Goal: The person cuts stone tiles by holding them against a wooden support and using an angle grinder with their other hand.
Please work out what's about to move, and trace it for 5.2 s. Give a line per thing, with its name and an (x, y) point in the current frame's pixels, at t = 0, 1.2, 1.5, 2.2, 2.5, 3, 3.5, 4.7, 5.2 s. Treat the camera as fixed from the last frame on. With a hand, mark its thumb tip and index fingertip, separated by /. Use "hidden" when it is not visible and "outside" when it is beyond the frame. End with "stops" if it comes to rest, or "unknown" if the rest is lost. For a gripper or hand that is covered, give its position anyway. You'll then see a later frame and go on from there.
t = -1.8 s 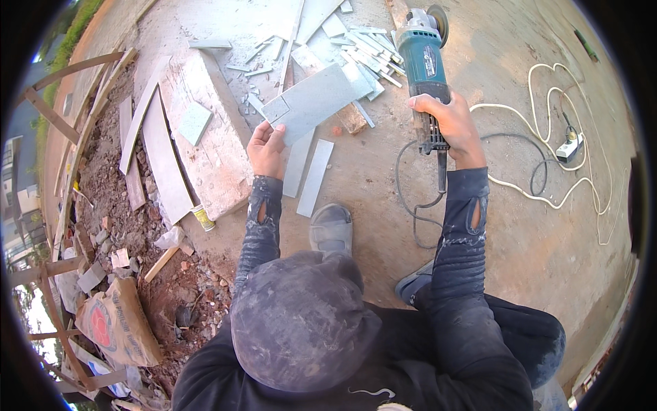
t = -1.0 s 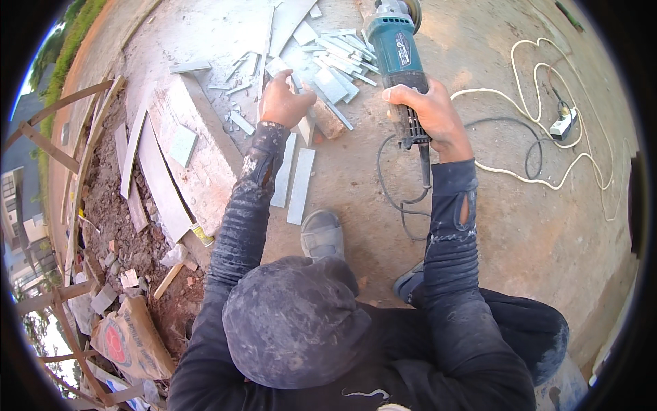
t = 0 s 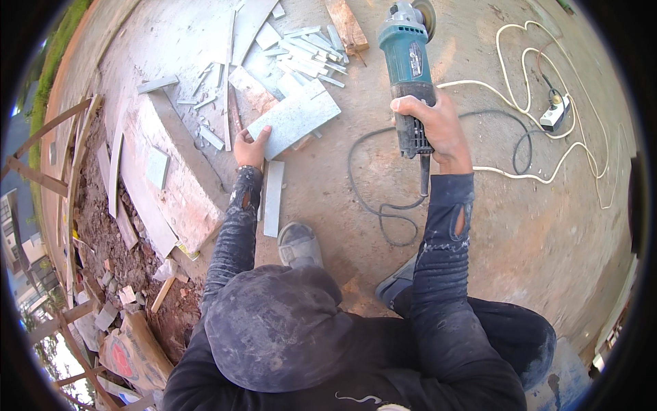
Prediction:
teal angle grinder: (410, 72) (310, 106) (280, 124) (285, 126) (288, 124) stops
left hand: (268, 128)/(252, 127) (266, 137)/(260, 131) stops
right hand: (396, 103)/(399, 97) (312, 148)/(321, 124) (294, 163)/(305, 137) (301, 165)/(310, 139) stops

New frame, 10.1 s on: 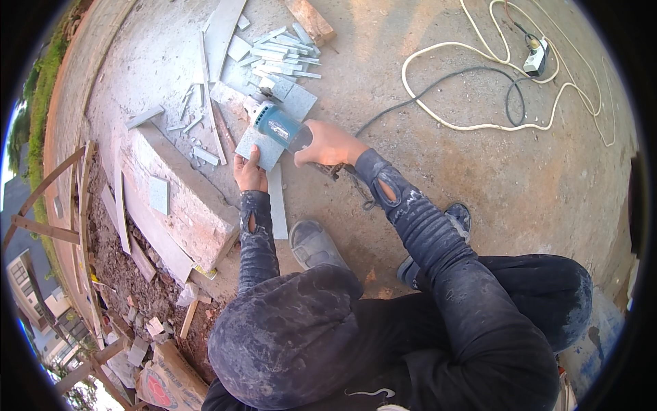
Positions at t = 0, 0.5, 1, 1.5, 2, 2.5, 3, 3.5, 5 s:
teal angle grinder: (280, 128) (281, 130) (283, 102) (275, 113) (243, 148) (247, 143) stops
left hand: (253, 147)/(248, 143) (255, 148)/(250, 143) (271, 158)/(265, 155) (275, 160)/(274, 156) (284, 166)/(287, 163) (278, 159)/(282, 153) stops
right hand: (301, 161)/(307, 141) (300, 161)/(305, 140) (297, 142)/(301, 122) (286, 153)/(293, 130) (258, 179)/(274, 155) stops

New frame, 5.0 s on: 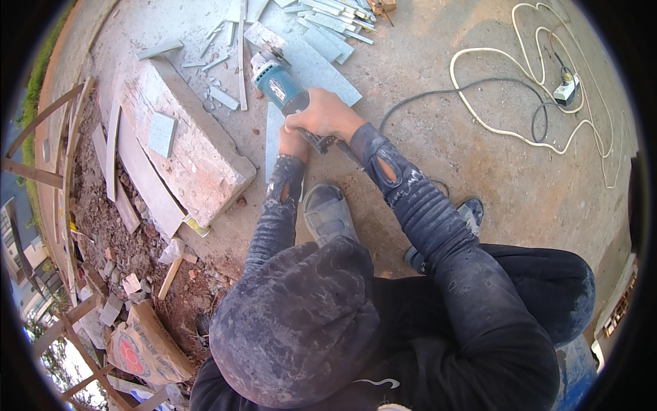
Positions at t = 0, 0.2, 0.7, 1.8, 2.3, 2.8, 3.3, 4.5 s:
teal angle grinder: (281, 90) (283, 91) (283, 91) (292, 82) (305, 79) (315, 67) (411, 32) (303, 68)
grey rectangular stone tile: (316, 76) (316, 76) (316, 76) (298, 80) (295, 79) (298, 80) (306, 74) (290, 84)
left hand: (302, 115)/(308, 114) (302, 114)/(308, 113) (301, 114)/(308, 114) (261, 89)/(262, 87) (270, 87)/(265, 85) (275, 79)/(253, 69) (328, 71)/(317, 46) (270, 90)/(265, 93)
right hand: (292, 127)/(310, 107) (292, 128)/(310, 108) (293, 128)/(310, 110) (310, 122)/(323, 99) (321, 117)/(334, 97) (329, 105)/(341, 88) (403, 62)/(408, 60) (310, 103)/(325, 87)

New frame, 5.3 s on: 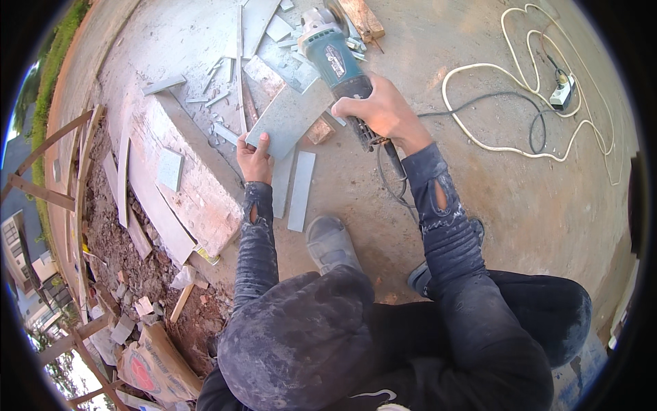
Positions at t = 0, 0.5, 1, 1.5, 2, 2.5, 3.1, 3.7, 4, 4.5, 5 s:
teal angle grinder: (338, 68) (400, 59) (403, 60) (378, 73) (401, 78) (419, 72) (370, 71) (344, 79) (340, 79) stops
grey rectangular stone tile: (289, 117) (308, 141) (311, 144) (313, 146) (313, 146) (316, 140) (287, 105) stops
left hand: (263, 133)/(254, 132) (284, 171)/(281, 169) (293, 178)/(290, 172) (369, 149)/(359, 138) (420, 146)/(391, 113) (315, 164)/(302, 133) (275, 116)/(268, 106) stops
right hand: (338, 110)/(347, 98) (392, 91)/(395, 86) (394, 91)/(399, 84) (377, 101)/(365, 96) (380, 107)/(393, 93) (403, 93)/(412, 84) (370, 101)/(380, 74) (344, 109)/(357, 97) (338, 106)/(351, 94) (338, 108)/(346, 91) (337, 108)/(346, 90)

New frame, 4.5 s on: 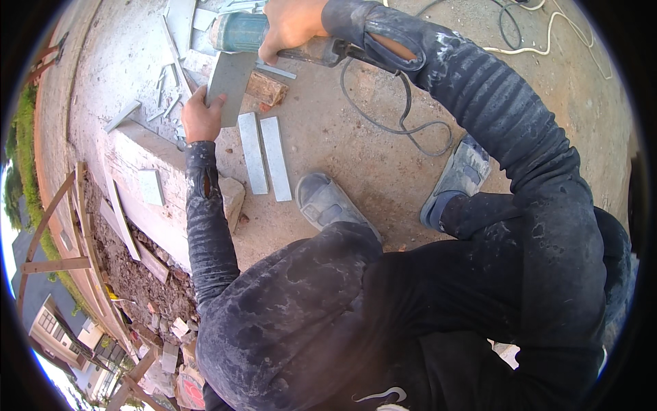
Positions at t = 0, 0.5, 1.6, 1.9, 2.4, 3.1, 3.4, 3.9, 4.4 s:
teal angle grinder: (264, 35) (263, 35) (260, 33) (259, 36) (261, 33) (258, 16) (263, 4) (257, 34) (260, 42)
left hand: (222, 95)/(212, 92) (222, 96)/(212, 92) (222, 95)/(213, 93) (222, 96)/(213, 93) (223, 96)/(213, 92) (223, 105)/(214, 104) (225, 111)/(215, 108) (225, 105)/(216, 102) (224, 103)/(214, 102)
right hand: (274, 61)/(280, 43) (273, 61)/(279, 42) (272, 58)/(276, 38) (270, 62)/(273, 42) (273, 59)/(275, 39) (272, 40)/(281, 17) (276, 32)/outside (275, 60)/(282, 28) (278, 69)/(283, 35)

